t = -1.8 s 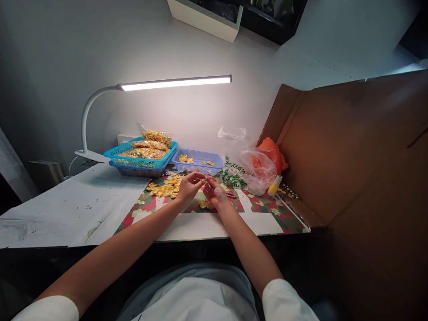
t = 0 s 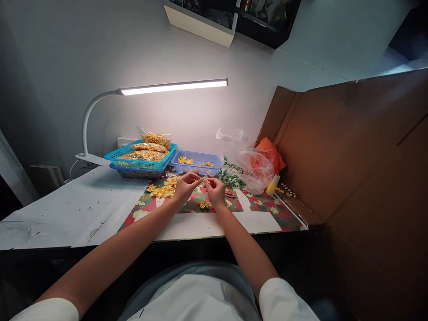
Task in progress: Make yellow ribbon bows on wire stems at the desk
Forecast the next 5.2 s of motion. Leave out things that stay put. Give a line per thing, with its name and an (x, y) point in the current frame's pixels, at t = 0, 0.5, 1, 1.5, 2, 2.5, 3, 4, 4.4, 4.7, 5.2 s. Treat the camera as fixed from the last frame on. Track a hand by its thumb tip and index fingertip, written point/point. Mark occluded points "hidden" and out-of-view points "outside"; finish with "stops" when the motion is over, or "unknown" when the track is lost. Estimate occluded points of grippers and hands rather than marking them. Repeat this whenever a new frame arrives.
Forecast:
yellow ribbon bow with loop: (205, 205) (205, 205) (205, 205) (205, 205) (204, 202) (203, 197) (204, 192) stops
thin needle with thread: (203, 179) (206, 180) (206, 181) (208, 184) (207, 190) (207, 194) (209, 190) stops
left hand: (204, 180)/(199, 181) (206, 182)/(205, 181) (206, 182)/(205, 183) (204, 208)/(201, 207) (202, 207)/(200, 203) (203, 202)/(200, 197) (209, 200)/(200, 195) (210, 195)/(203, 193) stops
right hand: (206, 181)/(204, 183) (207, 180)/(206, 183) (206, 182)/(205, 185) (211, 183)/(211, 187) (208, 191)/(209, 195) (204, 196)/(208, 197) (207, 192)/(208, 194) stops

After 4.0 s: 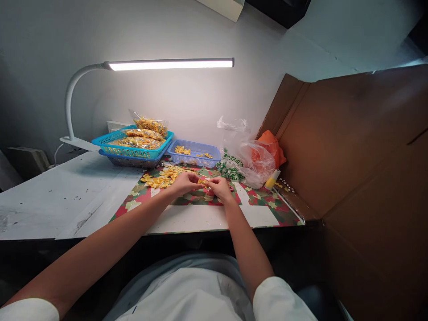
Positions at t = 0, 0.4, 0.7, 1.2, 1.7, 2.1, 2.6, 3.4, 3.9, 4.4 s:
left hand: (209, 188)/(201, 185) (208, 186)/(199, 184) (208, 187)/(198, 186) (207, 189)/(197, 186) (210, 186)/(199, 184) (209, 187)/(200, 182) (209, 185)/(200, 184) (204, 187)/(199, 189) (203, 181)/(198, 182) (206, 179)/(201, 179)
right hand: (204, 184)/(205, 186) (204, 182)/(205, 184) (204, 182)/(205, 184) (204, 184)/(205, 185) (204, 182)/(205, 184) (205, 183)/(206, 184) (205, 182)/(205, 184) (203, 184)/(202, 187) (207, 184)/(210, 189) (217, 189)/(216, 193)

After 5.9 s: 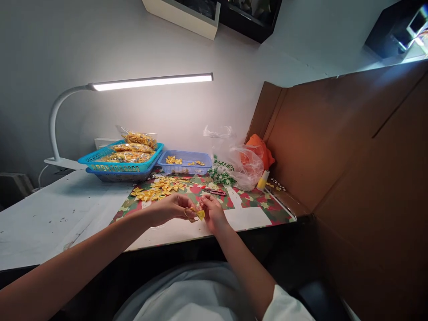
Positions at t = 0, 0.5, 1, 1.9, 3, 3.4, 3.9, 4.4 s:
yellow ribbon bow with loop: (200, 214) (196, 217) (200, 219) (197, 218) (194, 224) (194, 228) stops
thin needle with thread: (201, 200) (200, 192) (189, 197) (203, 220) (202, 225) (203, 230) (203, 232) (203, 234)
left hand: (198, 215)/(195, 214) (194, 217)/(189, 217) (198, 221)/(189, 221) (194, 221)/(187, 221) (191, 225)/(182, 229) (191, 228)/(180, 233) (190, 229)/(179, 235) (189, 229)/(178, 236)
right hand: (200, 197)/(203, 198) (198, 191)/(201, 193) (187, 197)/(191, 198) (206, 225)/(202, 227) (208, 229)/(204, 235) (210, 235)/(206, 240) (209, 236)/(206, 242) (209, 238)/(208, 244)

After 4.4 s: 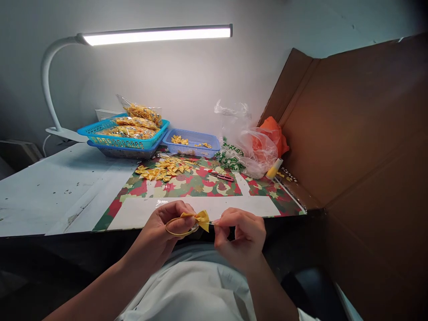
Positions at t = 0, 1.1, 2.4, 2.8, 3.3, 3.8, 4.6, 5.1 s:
right hand: (218, 228)/(217, 235) (218, 224)/(215, 230) stops

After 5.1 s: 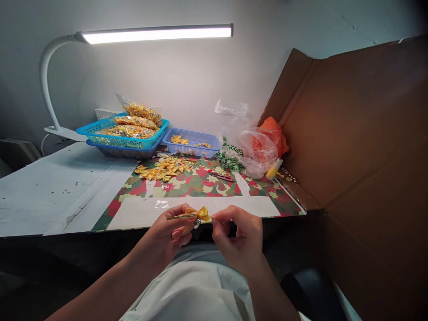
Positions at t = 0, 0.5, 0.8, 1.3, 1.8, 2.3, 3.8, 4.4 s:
yellow ribbon bow with loop: (203, 215) (203, 217) (204, 217) (204, 209) (201, 202) (200, 203) (198, 198) (201, 201)
thin needle with thread: (211, 218) (210, 218) (210, 218) (210, 207) (202, 214) (205, 202) (204, 213) (205, 211)
left hand: (197, 219)/(187, 221) (200, 219)/(189, 222) (202, 220)/(191, 223) (203, 210)/(194, 215) (203, 209)/(194, 208) (199, 206)/(196, 208) (199, 200)/(191, 202) (200, 202)/(196, 202)
right hand: (217, 223)/(214, 228) (216, 225)/(211, 228) (215, 224)/(209, 227) (209, 209)/(206, 212) (206, 220)/(197, 216) (207, 206)/(201, 205) (213, 219)/(205, 220) (214, 216)/(206, 217)

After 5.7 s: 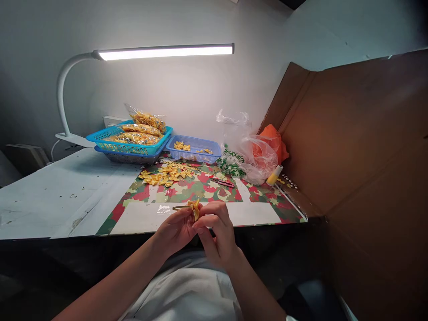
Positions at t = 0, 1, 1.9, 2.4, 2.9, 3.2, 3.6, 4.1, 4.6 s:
yellow ribbon bow with loop: (195, 209) (197, 199) hidden hidden (197, 207) (201, 203) (200, 201) (202, 203) (207, 233)
thin needle with thread: (195, 223) (200, 215) (170, 231) (173, 231) (195, 221) (209, 217) (212, 223) (212, 224) (212, 231)
left hand: (198, 207)/(196, 208) (195, 200)/(190, 199) unknown
right hand: (201, 230)/(193, 230) (206, 233)/(200, 237) (168, 234)/(167, 240) (160, 271)/(147, 282) (212, 241)/(202, 249) (225, 217)/(216, 220) (228, 223)/(223, 228) (228, 224)/(223, 229) (211, 237)/(211, 237)

